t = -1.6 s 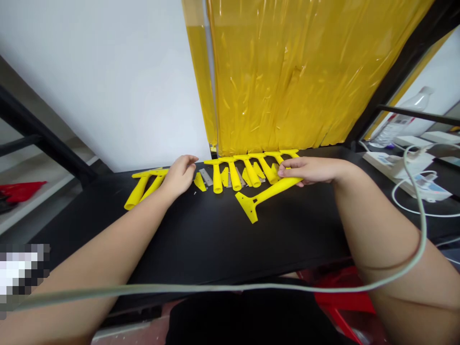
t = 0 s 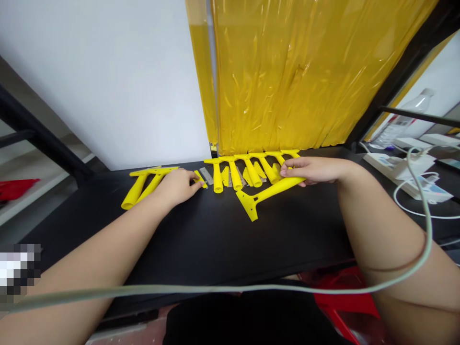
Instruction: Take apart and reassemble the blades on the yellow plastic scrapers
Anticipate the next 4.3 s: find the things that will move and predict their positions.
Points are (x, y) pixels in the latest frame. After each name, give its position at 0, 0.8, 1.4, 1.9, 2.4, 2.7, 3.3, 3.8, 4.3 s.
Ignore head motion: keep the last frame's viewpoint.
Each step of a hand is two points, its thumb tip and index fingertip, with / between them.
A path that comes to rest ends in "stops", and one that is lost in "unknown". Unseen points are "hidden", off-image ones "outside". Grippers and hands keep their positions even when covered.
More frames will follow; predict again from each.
yellow plastic scraper handle: (270, 191) (269, 190) (271, 191) (272, 191) (274, 191) (279, 182) (277, 144) (248, 151) (202, 157)
small purple-handled screwdriver: hidden hidden hidden hidden hidden hidden (323, 176) (296, 187) (239, 180)
left hand: (202, 182)/(198, 183) (208, 179)/(207, 171) (206, 182)/(208, 177) (208, 181)/(206, 176) (213, 173)/(211, 164) (218, 180)/(218, 173) (217, 185)/(218, 173) (218, 176)/(219, 167) (205, 163)/(206, 163)
right hand: (277, 177)/(287, 181) (277, 176)/(287, 180) (280, 173)/(287, 178) (279, 173)/(286, 177) (282, 174)/(288, 177) (294, 162)/(294, 167) (294, 140)/(298, 147) (264, 160)/(267, 160) (231, 187)/(234, 181)

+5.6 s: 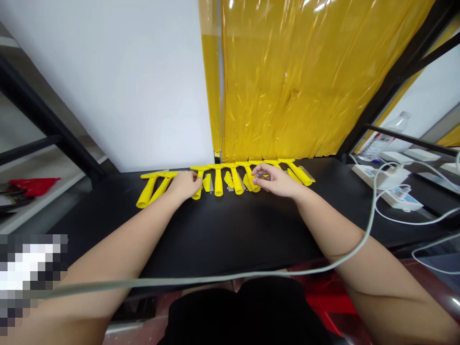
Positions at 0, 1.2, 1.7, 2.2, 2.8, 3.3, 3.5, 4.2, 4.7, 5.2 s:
yellow plastic scraper handle: (161, 189) (161, 189) (161, 189) (161, 189) (157, 193) (154, 186) (168, 167) (227, 215) stops
metal scraper blade: hidden hidden hidden hidden hidden hidden (181, 142) (252, 218) stops
small purple-handled screwdriver: (262, 176) hidden hidden (299, 168) (319, 165) (316, 162) (312, 158) (254, 180) (248, 185) (247, 184)
right hand: (251, 184)/(253, 177) (277, 165)/(282, 165) (279, 165)/(284, 166) (299, 146)/(300, 149) (339, 149)/(331, 150) (334, 145)/(326, 150) (323, 140)/(318, 146) (252, 178)/(251, 173) (245, 186)/(247, 182) (244, 185)/(248, 180)

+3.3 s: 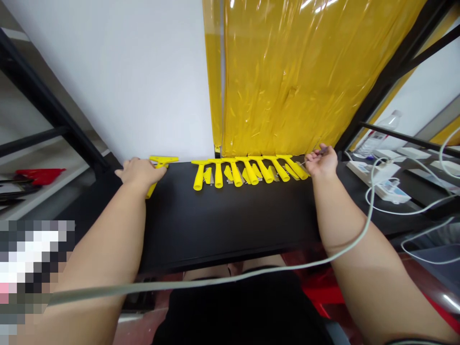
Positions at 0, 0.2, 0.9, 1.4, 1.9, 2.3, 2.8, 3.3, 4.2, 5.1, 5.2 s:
yellow plastic scraper handle: (156, 177) (170, 158) (227, 203) stops
metal scraper blade: hidden (183, 135) (250, 208) stops
small purple-handled screwdriver: (312, 157) (308, 153) (252, 171) (246, 175) (246, 175) (245, 176) (244, 177) (241, 177) (243, 179) stops
left hand: (170, 166)/(154, 171) (181, 160)/(171, 157) (228, 211)/(234, 206) (229, 212)/(234, 209) stops
right hand: (329, 141)/(322, 146) (319, 135)/(314, 141) (251, 168)/(250, 164) (243, 176)/(246, 173) (243, 175)/(247, 172) (240, 179)/(250, 173) (241, 177)/(248, 169) (241, 172)/(244, 168) (244, 159)/(245, 168) stops

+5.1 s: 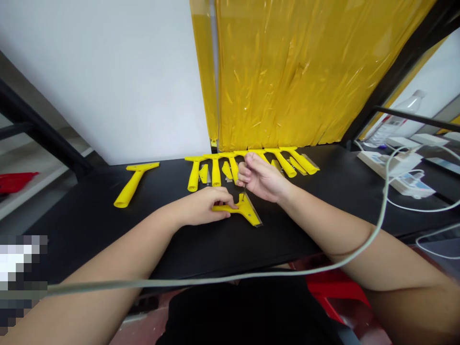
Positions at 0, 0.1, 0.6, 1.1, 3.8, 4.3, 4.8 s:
small purple-handled screwdriver: (246, 179) (247, 176) (252, 177) (251, 185) (247, 192) stops
right hand: (245, 154)/(249, 162) (245, 153)/(250, 164) (249, 149)/(249, 163) (248, 163)/(253, 177) (247, 170)/(248, 181) (246, 172)/(248, 182) (246, 169)/(247, 185)

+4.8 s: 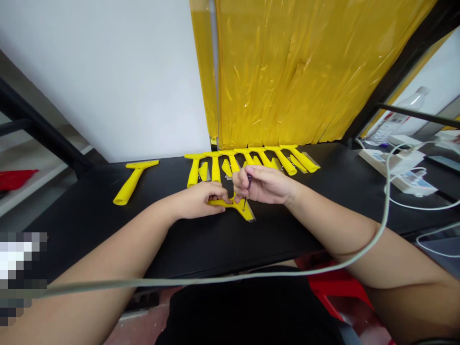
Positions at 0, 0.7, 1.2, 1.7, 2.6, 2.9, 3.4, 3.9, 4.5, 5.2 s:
yellow plastic scraper handle: (220, 203) (220, 203) (220, 203) (220, 203) (220, 206) (219, 205) (217, 209) (210, 208) (206, 213) (206, 212)
metal scraper blade: (251, 211) (252, 212) (252, 212) (252, 213) (251, 209) (250, 206) (259, 200) (260, 201) (261, 204) (265, 211)
small purple-handled screwdriver: (248, 189) (252, 185) (251, 184) (257, 182) (249, 183) (251, 181) (257, 179) (258, 181) (257, 183) (257, 191)
left hand: (227, 211)/(226, 208) (225, 211)/(226, 209) (226, 211)/(226, 208) (225, 211)/(227, 208) (225, 214)/(227, 210) (223, 213)/(226, 209) (225, 214)/(225, 211) (225, 202)/(226, 198) (226, 204)/(228, 206) (226, 205)/(228, 206)
right hand: (245, 167)/(246, 183) (247, 158)/(244, 177) (245, 160)/(244, 177) (249, 154)/(240, 182) (242, 198)/(240, 191) (248, 195)/(243, 189) (256, 190)/(248, 183) (257, 192)/(250, 185) (256, 194)/(249, 186) (251, 203)/(244, 206)

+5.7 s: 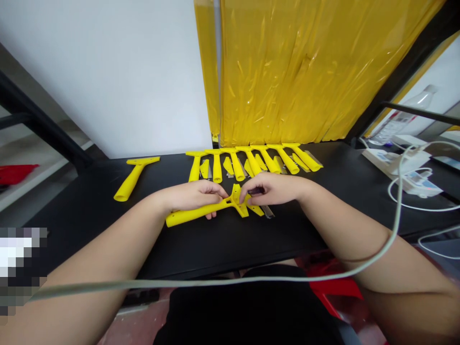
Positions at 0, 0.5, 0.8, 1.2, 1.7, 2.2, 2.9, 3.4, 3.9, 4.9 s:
yellow plastic scraper handle: (206, 209) (221, 192) (270, 174) (276, 177) (271, 176) (271, 175) (272, 178) stops
small yellow clamp plate: (255, 208) (255, 208) (255, 208) (245, 221) (171, 223) (175, 197) (179, 172) stops
metal scraper blade: (267, 210) (267, 210) (267, 210) (249, 216) (183, 214) (182, 187) (181, 160) (179, 170) stops
small purple-handled screwdriver: (257, 191) (262, 170) (293, 164) (291, 166) (288, 168) stops
left hand: (226, 202)/(229, 202) (229, 172)/(230, 175) (254, 209)/(261, 192) (240, 224)/(251, 211) (182, 223)/(185, 221) (177, 190)/(178, 182) (177, 165)/(181, 158) (177, 172)/(177, 165) (174, 168)/(174, 161) (177, 166)/(178, 163)
right hand: (249, 203)/(242, 204) (247, 172)/(250, 168) (279, 139)/(282, 142) (282, 142)/(282, 146) (277, 144)/(280, 148) (278, 143)/(279, 148) (275, 146)/(279, 149) (275, 146)/(279, 150) stops

